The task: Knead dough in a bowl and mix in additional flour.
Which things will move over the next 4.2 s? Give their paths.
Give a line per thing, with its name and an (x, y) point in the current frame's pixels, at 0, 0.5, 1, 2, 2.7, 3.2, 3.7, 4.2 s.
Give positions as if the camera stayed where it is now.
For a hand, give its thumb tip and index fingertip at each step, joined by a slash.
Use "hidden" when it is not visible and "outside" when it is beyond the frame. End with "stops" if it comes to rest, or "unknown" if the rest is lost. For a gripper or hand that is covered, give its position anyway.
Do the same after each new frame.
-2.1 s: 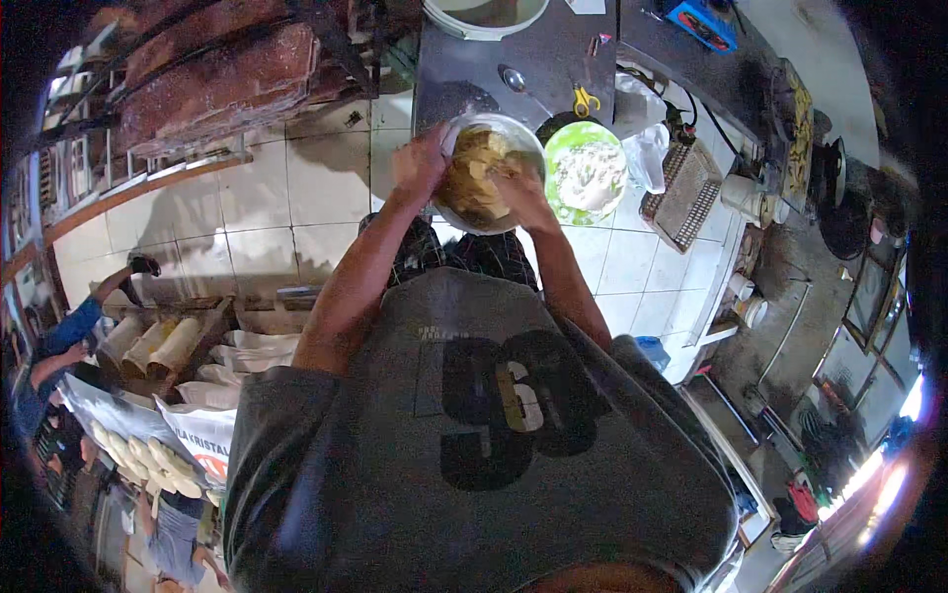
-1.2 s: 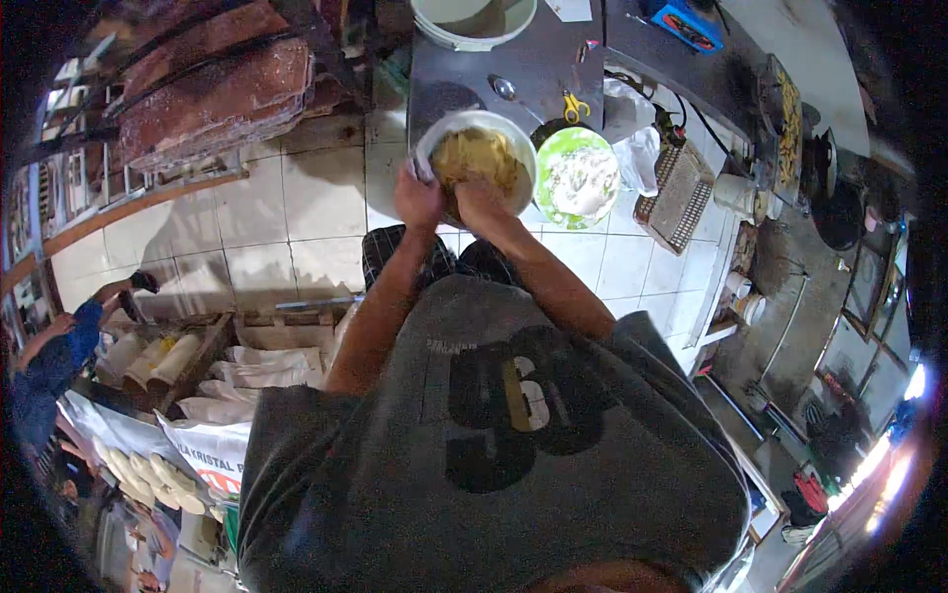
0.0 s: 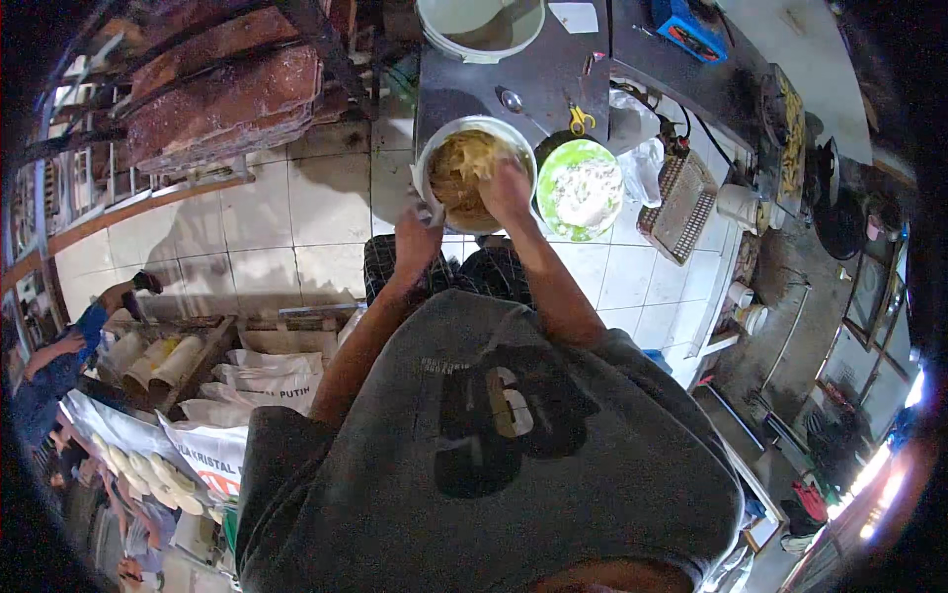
white plastic mixing bowl: (476, 175) (482, 177) (490, 193) stops
yellow dough: (470, 170) (478, 174) (481, 186) (480, 187) (479, 186) (480, 182) (477, 181) (485, 184)
left hand: (444, 214)/(430, 206) (444, 211)/(428, 194) (449, 209)/(432, 175) (443, 199)/(433, 170) (439, 194)/(428, 168) (440, 193)/(431, 162) stops
right hand: (475, 177)/(482, 157) (471, 190)/(469, 176) (501, 211)/(503, 198) (484, 211)/(484, 200) (488, 184)/(486, 171) (470, 228)/(465, 219) (493, 197)/(496, 180) (488, 196)/(490, 177)

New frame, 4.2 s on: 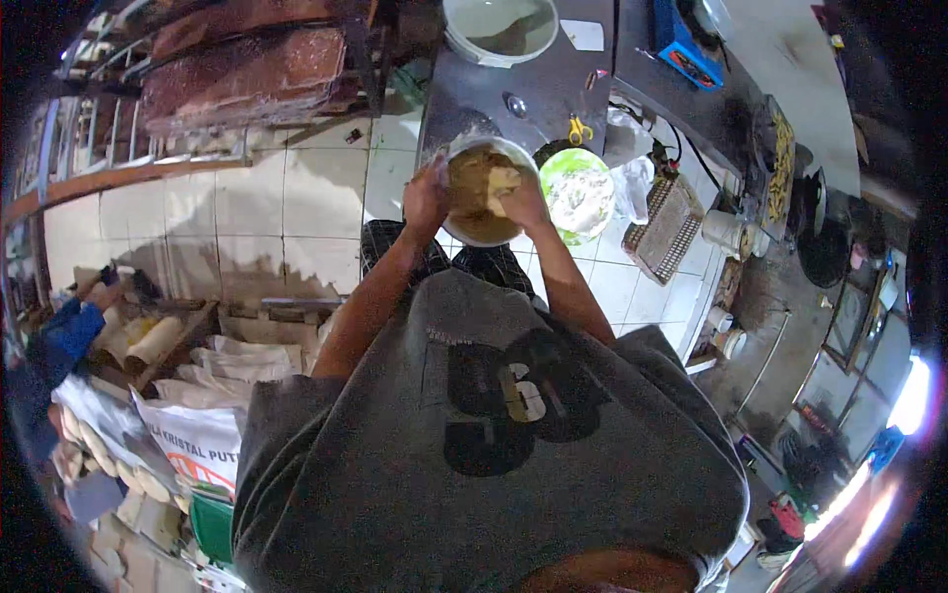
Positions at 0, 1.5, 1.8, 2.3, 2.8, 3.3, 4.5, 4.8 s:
white plastic mixing bowl: (489, 191) (490, 190) (493, 191) (490, 188) (487, 185) (451, 162) (492, 189) (494, 189)
yellow dough: (484, 182) (490, 179) (490, 185) (490, 179) (483, 171) (452, 162) (485, 183) (499, 185)
left hand: (445, 181)/(442, 155) (451, 182)/(448, 152) (451, 182)/(450, 153) (451, 179)/(450, 150) (447, 183)/(433, 163) (434, 205)/(433, 209) (454, 187)/(442, 164) (488, 175)/(488, 165)
right hand: (486, 194)/(489, 176) (476, 187)/(482, 180) (495, 211)/(495, 199) (491, 182)/(505, 165) (470, 204)/(464, 198) (469, 183)/(478, 159) (501, 209)/(510, 200) (500, 221)/(501, 218)

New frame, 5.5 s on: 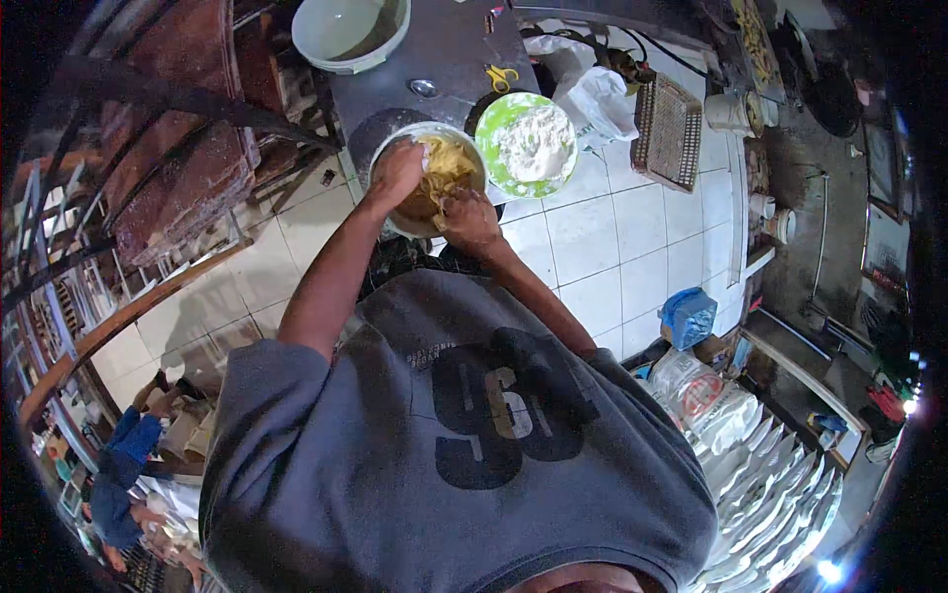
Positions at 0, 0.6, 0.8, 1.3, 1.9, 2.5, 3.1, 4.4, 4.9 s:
white plastic mixing bowl: (427, 178) (429, 179) (435, 178) (444, 179) (445, 178) (447, 180) (446, 180) (431, 184) (421, 185)
yellow dough: (441, 173) (433, 173) (432, 171) (432, 174) (442, 169) (443, 178) (436, 176) (416, 184) (420, 185)
left hand: (417, 159)/(418, 150) (404, 186)/(396, 177) (391, 197)/(369, 180) (399, 189)/(381, 167) (403, 186)/(384, 164) (408, 186)/(386, 168) (407, 188)/(386, 164) (398, 205)/(382, 197) (379, 220)/(365, 217)
right hand: (442, 219)/(446, 203) (454, 208)/(451, 192) (433, 202)/(430, 178) (446, 176)/(444, 166) (420, 190)/(424, 178) (442, 192)/(440, 179) (449, 204)/(439, 200) (434, 203)/(428, 183) (462, 178)/(462, 166)

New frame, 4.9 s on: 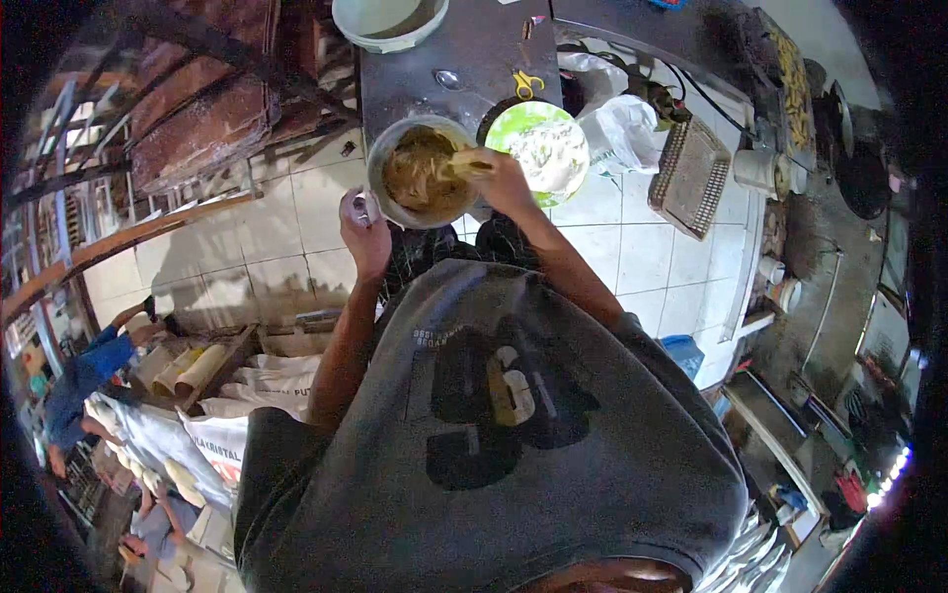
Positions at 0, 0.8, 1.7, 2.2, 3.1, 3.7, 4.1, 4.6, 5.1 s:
left hand: (375, 196)/(363, 190) (571, 159)/(575, 140) (555, 174)/(541, 141) (543, 170)/(536, 146) (406, 182)/(407, 172) (377, 187)/(373, 182) (374, 193)/(373, 179) (385, 180)/(378, 167) (558, 157)/(546, 131)
right hand: (463, 173)/(466, 160) (641, 221)/(634, 219) (631, 218)/(625, 216) (629, 220)/(622, 217) (603, 173)/(596, 168) (608, 174)/(602, 172) (606, 172)/(600, 172) (605, 171)/(598, 172) (613, 170)/(607, 167)

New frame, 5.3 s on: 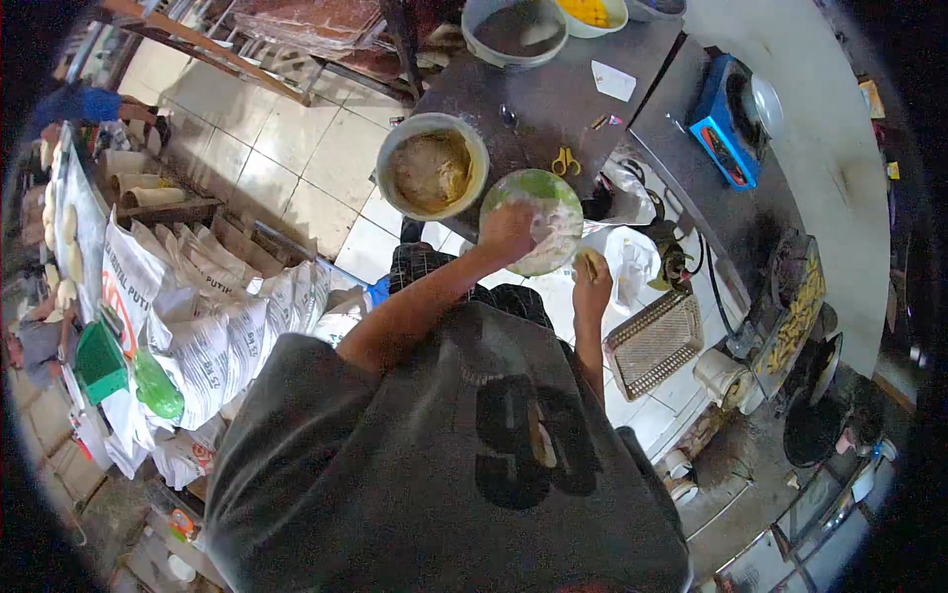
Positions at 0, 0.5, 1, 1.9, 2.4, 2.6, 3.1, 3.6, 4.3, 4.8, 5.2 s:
white plastic mixing bowl: (432, 166) (432, 166) (448, 181) (446, 169) (451, 164) (445, 158) (453, 167) (440, 162) (445, 174) stops
yellow dough: (432, 170) (432, 170) (447, 173) (440, 166) (457, 161) (448, 156) (449, 162) (439, 161) (444, 174) (433, 172) (431, 165)
left hand: (534, 236)/(538, 210) (506, 242)/(508, 232) (406, 194)/(400, 189) (407, 175)/(396, 154) (406, 172)/(393, 154) (403, 170)/(397, 140) (410, 165)/(407, 129) (397, 165)/(390, 148) (409, 155)/(401, 141) (402, 169)/(400, 151) (408, 169)/(400, 141)
right hand: (582, 257)/(584, 253) (529, 187)/(534, 177) (424, 184)/(428, 169) (431, 149)/(443, 149) (432, 173)/(442, 166) (423, 184)/(428, 182) (434, 178)/(440, 176) (424, 177)/(434, 167) (436, 180)/(441, 173) (443, 170)/(453, 167) (421, 176)/(438, 169)

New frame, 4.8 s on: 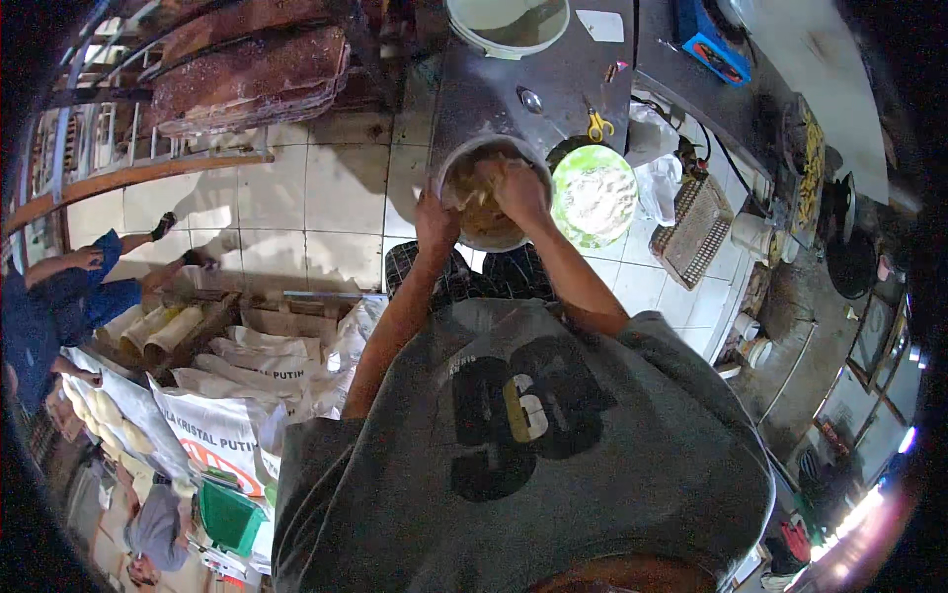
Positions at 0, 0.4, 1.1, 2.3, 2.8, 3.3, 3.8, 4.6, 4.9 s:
white plastic mixing bowl: (495, 193) (495, 193) (485, 181) (495, 191) (491, 169) (484, 182) (490, 183) (495, 187) (497, 188)
yellow dough: (483, 188) (483, 185) (477, 172) (495, 182) (480, 162) (479, 176) (486, 179) stops
left hand: (453, 199)/(438, 181) (460, 198)/(436, 172) (447, 187)/(426, 184) (451, 176)/(444, 153) (447, 190)/(429, 191) (442, 181)/(426, 165) (445, 171)/(434, 157) (454, 167)/(440, 157) (455, 164)/(445, 154)
right hand: (493, 183)/(498, 174) (479, 201)/(489, 184) (465, 209)/(466, 184) (468, 193)/(472, 175) (462, 199)/(469, 176) (469, 189)/(473, 177) (468, 194)/(471, 173) (471, 198)/(477, 183) (480, 220)/(479, 202)

